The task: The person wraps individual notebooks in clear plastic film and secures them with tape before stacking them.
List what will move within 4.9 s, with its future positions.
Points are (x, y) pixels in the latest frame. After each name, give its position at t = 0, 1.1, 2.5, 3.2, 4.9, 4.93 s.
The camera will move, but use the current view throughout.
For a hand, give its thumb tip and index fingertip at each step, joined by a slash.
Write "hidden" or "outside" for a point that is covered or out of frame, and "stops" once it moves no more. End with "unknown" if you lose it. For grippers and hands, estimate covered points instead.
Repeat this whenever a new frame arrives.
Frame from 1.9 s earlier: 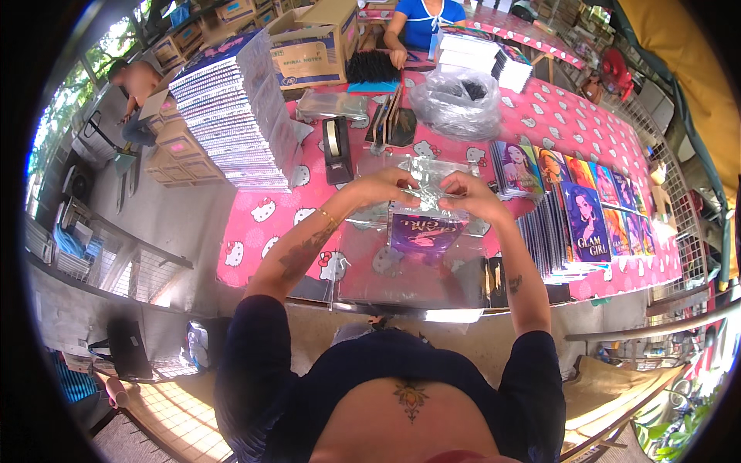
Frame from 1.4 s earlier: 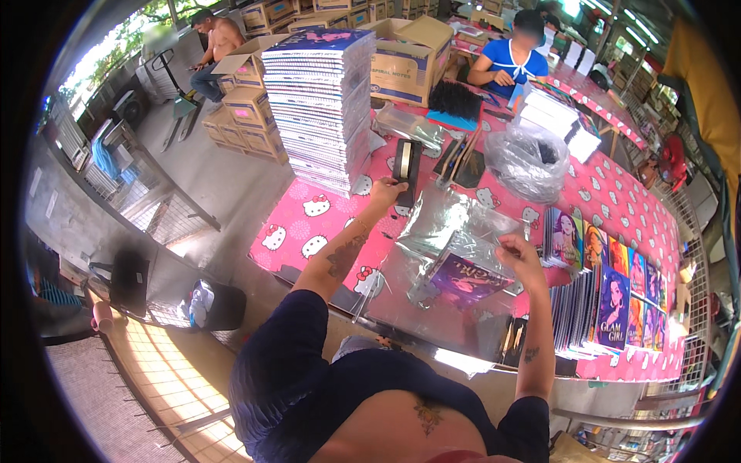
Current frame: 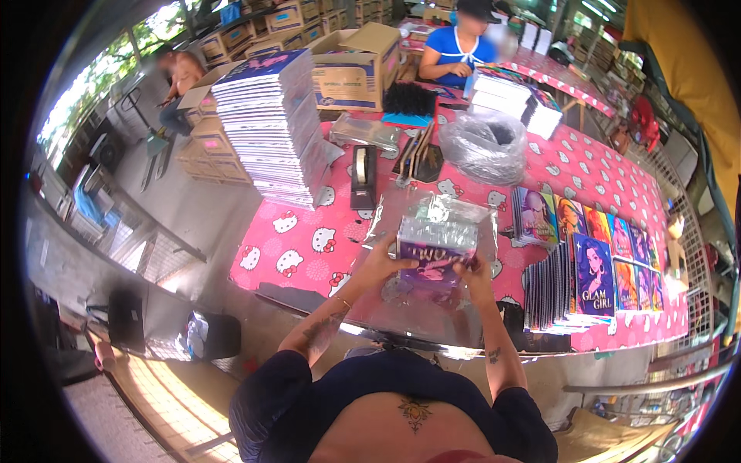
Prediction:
plastic-wrapped bundle of Glam Girl notebooks: (435, 252) (254, 56) stops
bundle of Glam Girl spiral notebooks: (591, 275) (588, 275) (587, 267) (439, 279) (429, 262) (431, 262)
left hand: (413, 269)/(407, 232) (549, 280)/(545, 249) (533, 283)/(552, 257) (415, 297)/(414, 258) (414, 254)/(401, 257) (415, 254)/(399, 255)
right hand: (450, 274)/(463, 246) (603, 278)/(603, 272) (618, 260)/(604, 250) (445, 294)/(475, 267) (462, 269)/(458, 279) (461, 268)/(458, 278)

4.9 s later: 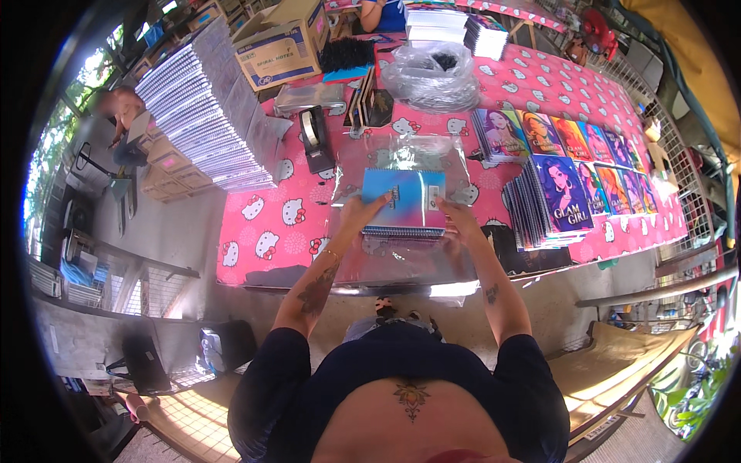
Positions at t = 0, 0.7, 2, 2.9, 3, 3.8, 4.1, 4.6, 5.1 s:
clear plastic film sheet: (403, 191) (398, 212) (403, 185) (401, 197) stops
left hand: (385, 199)/(371, 206) (352, 259)/(352, 250) (399, 156)/(400, 148) (399, 188)/(408, 175) (403, 189)/(409, 177) (406, 208)/(411, 192) (382, 216)/(375, 195) (310, 154)/(310, 154) (368, 184)/(366, 191)
right hand: (435, 201)/(436, 212) (434, 259)/(434, 253) (375, 242)/(384, 218) (373, 242)/(382, 214) (374, 242)/(383, 214) (405, 226)/(415, 190) (415, 239)/(416, 200) (416, 240)/(418, 203) (413, 240)/(415, 207)

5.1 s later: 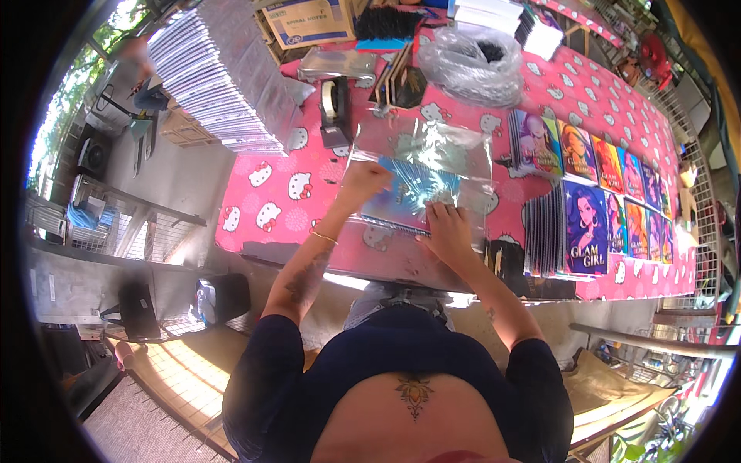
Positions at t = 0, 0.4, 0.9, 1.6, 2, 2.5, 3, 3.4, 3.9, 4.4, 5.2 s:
bundle of Glam Girl spiral notebooks: (411, 197) (411, 198) (414, 194) (396, 192) (393, 187) (392, 189) (404, 192) (408, 195) stops
clear plastic film sheet: (413, 194) (414, 198) (418, 195) (395, 184) (392, 180) (389, 178) (405, 181) stops
left hand: (384, 172)/(382, 178) (418, 204)/(400, 200) (410, 225)/(414, 208) (327, 124)/(326, 125) (327, 147)/(321, 148) (357, 149)/(363, 134) (387, 148)/(392, 144) (418, 164)/(422, 150) (403, 127)/(397, 123) (406, 129)/(398, 119) (401, 166)/(391, 133)
right hand: (420, 240)/(430, 205) (416, 235)/(429, 205) (449, 150)/(445, 152) (406, 195)/(407, 175) (372, 192)/(374, 160) (368, 187)/(368, 156) (440, 197)/(444, 172) (428, 209)/(412, 178) (418, 133)/(414, 117) (427, 157)/(413, 133) (422, 164)/(422, 136)

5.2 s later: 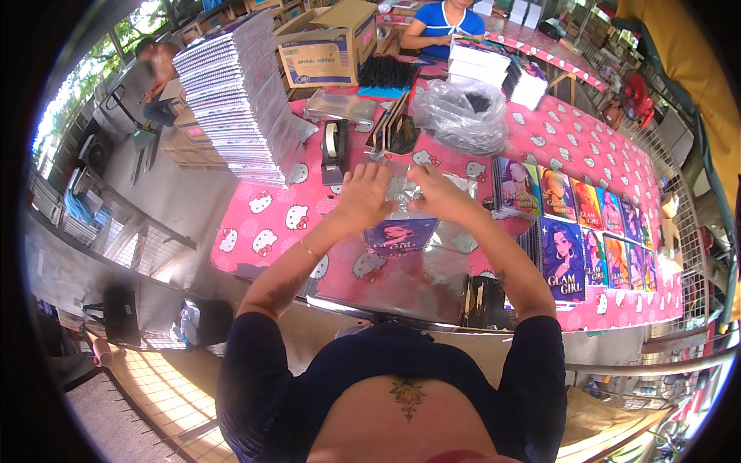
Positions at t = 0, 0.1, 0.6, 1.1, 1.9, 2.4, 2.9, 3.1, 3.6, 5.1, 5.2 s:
clear plastic film sheet: (399, 215) (400, 212) (400, 211) (400, 213) (401, 213) (397, 213) (404, 217) (414, 209) (412, 222) (410, 217) (404, 219)
left hand: (392, 202)/(385, 172) (393, 201)/(387, 180) (328, 158)/(325, 160) (328, 174)/(329, 172) (315, 177)/(312, 178) (390, 193)/(387, 187) (408, 219)/(407, 183) (413, 214)/(404, 185) (385, 207)/(380, 182) (339, 185)/(340, 181) (354, 189)/(359, 178)
right hand: (411, 201)/(412, 176) (413, 198)/(412, 173) (412, 196)/(412, 184) (414, 196)/(414, 185) (414, 196)/(412, 183) (410, 197)/(409, 181) (411, 209)/(415, 182) (378, 268)/(358, 260) (435, 229)/(439, 204) (383, 222)/(388, 193) (380, 221)/(384, 191)

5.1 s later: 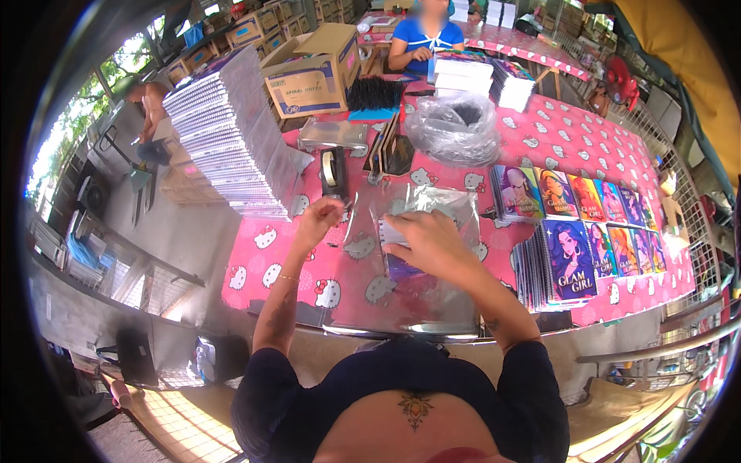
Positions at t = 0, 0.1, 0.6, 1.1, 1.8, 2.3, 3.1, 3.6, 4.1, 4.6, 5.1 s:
bundle of Glam Girl spiral notebooks: (415, 249) (410, 250) (417, 243) (416, 249) (416, 246) (414, 253) (414, 243) (416, 244) (411, 247) (410, 226) (198, 46)
clear plastic film sheet: (415, 241) (409, 243) (417, 232) (416, 239) (414, 230) (413, 241) (413, 232) (415, 234) (412, 236) (409, 219) (198, 46)
left hand: (339, 214)/(340, 210) (356, 218)/(360, 207) (371, 212)/(376, 208) (428, 218)/(427, 180) (404, 216)/(407, 197) (399, 243)/(402, 225) (344, 185)/(338, 185) (317, 204)/(316, 205) (405, 218)/(405, 218) (392, 241)/(373, 208) (182, 46)/(152, 89)
right hand: (389, 249)/(390, 219) (386, 248)/(386, 218) (449, 244)/(461, 208) (427, 255)/(420, 232) (425, 218)/(416, 194) (432, 240)/(431, 231) (428, 218)/(425, 206) (428, 218)/(425, 205) (424, 219)/(423, 199) (430, 235)/(435, 206) (467, 222)/(468, 200)

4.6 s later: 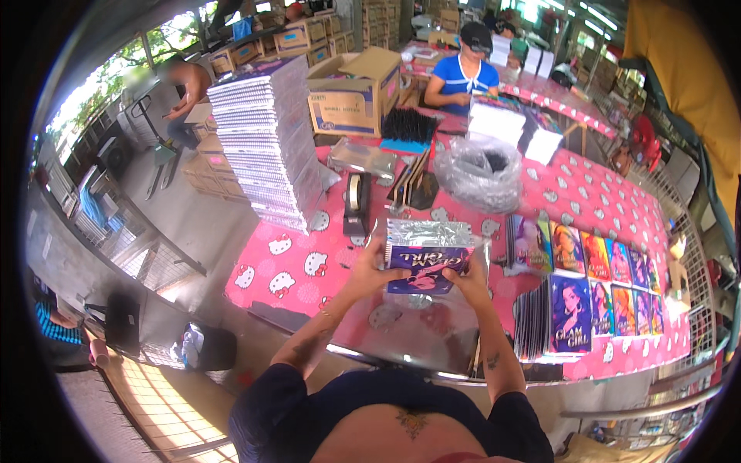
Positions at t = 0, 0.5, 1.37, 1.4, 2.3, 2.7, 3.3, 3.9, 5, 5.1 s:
bundle of Glam Girl spiral notebooks: (426, 262) (259, 44) (245, 55) stops
bundle of Glam Girl spiral notebooks: (571, 314) (571, 314) (571, 314) (571, 314) (571, 314) (571, 314) (567, 314) (571, 307) (419, 311) (417, 317)
clear plastic film sheet: (426, 255) (259, 44) (245, 55) stops
left hand: (407, 273)/(394, 238) (243, 40)/(205, 72) (200, 94)/(215, 91) (199, 96)/(213, 92) (194, 87)/(209, 80) (319, 197)/(322, 175) (532, 328)/(556, 317) (524, 321)/(547, 311) (400, 325)/(391, 281) (399, 326)/(391, 283)
right hand: (443, 273)/(453, 247) (480, 267)/(485, 247) (249, 112)/(291, 84) (246, 114)/(288, 86) (238, 99)/(278, 67) (508, 253)/(538, 229) (577, 311)/(579, 324) (585, 307)/(579, 302) (425, 329)/(460, 289) (423, 330)/(455, 292)

